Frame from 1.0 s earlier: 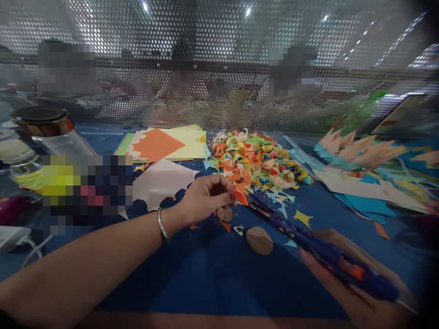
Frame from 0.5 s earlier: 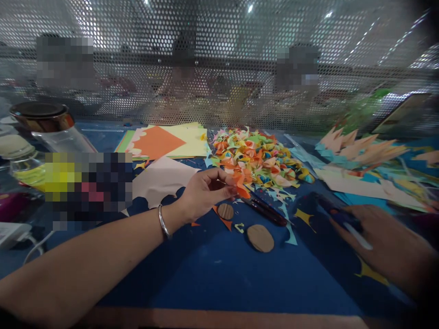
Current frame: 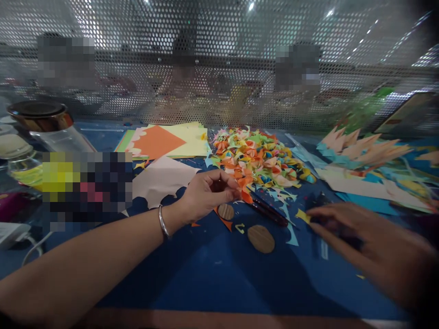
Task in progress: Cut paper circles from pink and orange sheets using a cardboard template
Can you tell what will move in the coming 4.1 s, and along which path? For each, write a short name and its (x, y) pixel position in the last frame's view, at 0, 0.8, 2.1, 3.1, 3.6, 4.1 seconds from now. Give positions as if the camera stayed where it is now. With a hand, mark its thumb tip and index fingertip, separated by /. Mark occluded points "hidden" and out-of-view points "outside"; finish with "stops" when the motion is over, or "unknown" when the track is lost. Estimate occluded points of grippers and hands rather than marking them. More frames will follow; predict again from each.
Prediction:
small orange paper flower: (245, 195) (243, 194) (246, 206) (248, 204) (249, 204) (248, 199)
tiny pale green paper curl: (240, 228) (240, 228) (255, 210) (255, 207) (254, 210) (255, 205)
left hand: (250, 202)/(233, 190) (250, 201)/(232, 190) (244, 215)/(239, 207) (244, 213)/(239, 206) (236, 209)/(239, 210) (234, 205)/(237, 206)

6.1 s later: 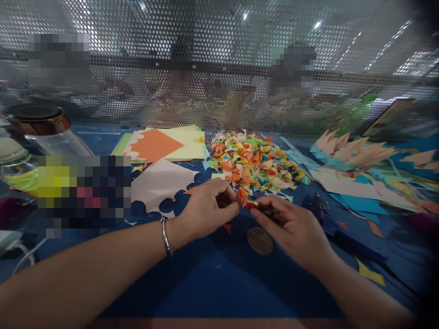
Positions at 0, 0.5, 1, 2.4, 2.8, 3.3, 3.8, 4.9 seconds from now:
small orange paper flower: (248, 205) (265, 189) (276, 179) hidden hidden hidden hidden hidden
pink paper sheet with circular cutouts: (160, 183) (160, 183) (160, 183) (160, 183) (160, 183) (147, 184) (178, 210) (217, 278)
left hand: (238, 208)/(233, 207) (223, 179)/(221, 186) (222, 190)/(225, 192) (192, 182)/(195, 176) (190, 177)/(194, 172) (192, 174)/(192, 175) (196, 151)/(203, 153) (241, 193)/(248, 184)
right hand: (250, 209)/(254, 216) (266, 191)/(267, 195) (276, 178)/(281, 183) (250, 219)/(252, 221) (252, 217)/(252, 219) (252, 216)/(251, 216) (249, 213)/(250, 212) (238, 222)/(246, 216)

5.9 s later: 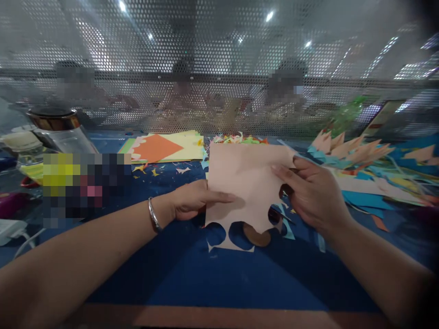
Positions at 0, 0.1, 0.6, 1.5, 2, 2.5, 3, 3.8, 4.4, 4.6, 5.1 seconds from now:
pink paper sheet with circular cutouts: (245, 183) (244, 172) (203, 148) (208, 154) (209, 150) (215, 150) (212, 149) (223, 160) (231, 164) stops
large cardboard circle template: (257, 236) (257, 236) (257, 236) (257, 236) (257, 236) (257, 236) (255, 233) (251, 224) (241, 202) (240, 202) (237, 201)
left hand: (242, 197)/(239, 194) (235, 183)/(232, 183) (204, 163)/(199, 165) (206, 167)/(204, 166) (210, 165)/(206, 163) (209, 164)/(215, 166) (208, 158)/(221, 164) (222, 169)/(238, 176) (246, 189)/(252, 195) (247, 189)/(251, 195) (248, 203)/(248, 202)

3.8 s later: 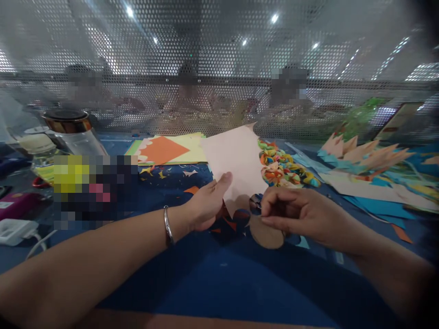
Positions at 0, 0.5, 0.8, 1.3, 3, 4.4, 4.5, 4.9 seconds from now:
pink paper sheet with circular cutouts: (235, 164) (244, 168) (244, 166) (242, 166) (232, 158) (233, 156) (234, 156) (229, 160)
large cardboard circle template: (266, 232) (254, 208) (252, 207) (249, 207) (249, 199) stops
left hand: (232, 173)/(248, 180) (257, 194)/(264, 200) (260, 194)/(263, 201) (261, 209)/(261, 208) (256, 190)/(252, 192) (264, 199)/(257, 198) (263, 199)/(256, 196) (258, 199)/(253, 195)
right hand: (258, 220)/(268, 220) (256, 197)/(254, 199) (254, 207)/(250, 197) (254, 210)/(245, 202) (257, 194)/(273, 216) (256, 197)/(277, 220) (256, 197)/(276, 219) (257, 196)/(273, 218)

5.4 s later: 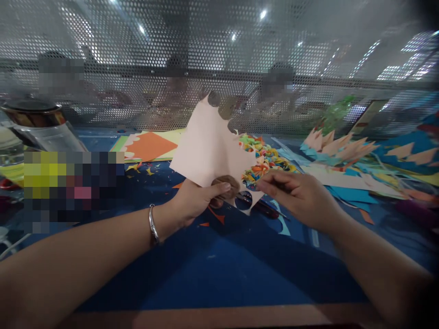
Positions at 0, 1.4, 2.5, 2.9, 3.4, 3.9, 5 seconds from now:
pink paper sheet with circular cutouts: (209, 150) (190, 150) (185, 151) (188, 155) (189, 159) (190, 155) (199, 150)
large cardboard circle template: (226, 187) (213, 170) (212, 170) (217, 174) (221, 177) stops
dark-handled scissors: (264, 207) (249, 189) (246, 184) stops
left hand: (236, 185)/(231, 181) (218, 165)/(213, 166) (218, 162)/(211, 165) (225, 164)/(222, 170) (226, 167)/(226, 175) (229, 166)/(227, 172) (230, 174)/(225, 170)
right hand: (253, 182)/(261, 195) (254, 197)/(257, 203) (247, 179)/(243, 192) (243, 177)/(248, 198) (245, 175)/(244, 200) (247, 176)/(247, 200) (248, 181)/(249, 201)

